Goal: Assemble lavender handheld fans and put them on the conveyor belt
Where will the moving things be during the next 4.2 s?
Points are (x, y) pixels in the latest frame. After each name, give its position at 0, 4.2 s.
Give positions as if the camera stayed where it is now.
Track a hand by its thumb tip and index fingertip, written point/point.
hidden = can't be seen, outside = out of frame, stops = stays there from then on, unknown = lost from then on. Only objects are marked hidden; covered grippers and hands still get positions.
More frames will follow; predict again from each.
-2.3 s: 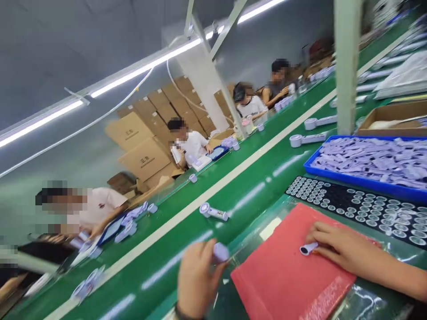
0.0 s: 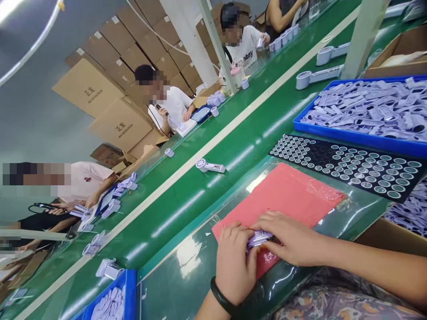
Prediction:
lavender handheld fan: (259, 238) (232, 153)

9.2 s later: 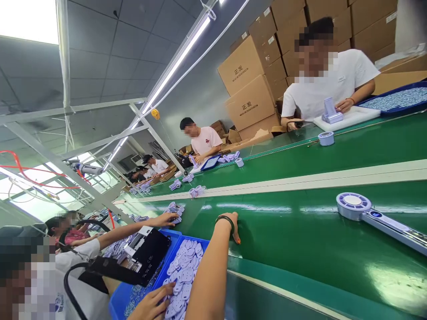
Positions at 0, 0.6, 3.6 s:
left hand: (159, 308)/(168, 286) (157, 293)/(172, 296) (306, 254)/(313, 243)
right hand: (215, 221)/(224, 218) (222, 229)/(229, 222) unknown

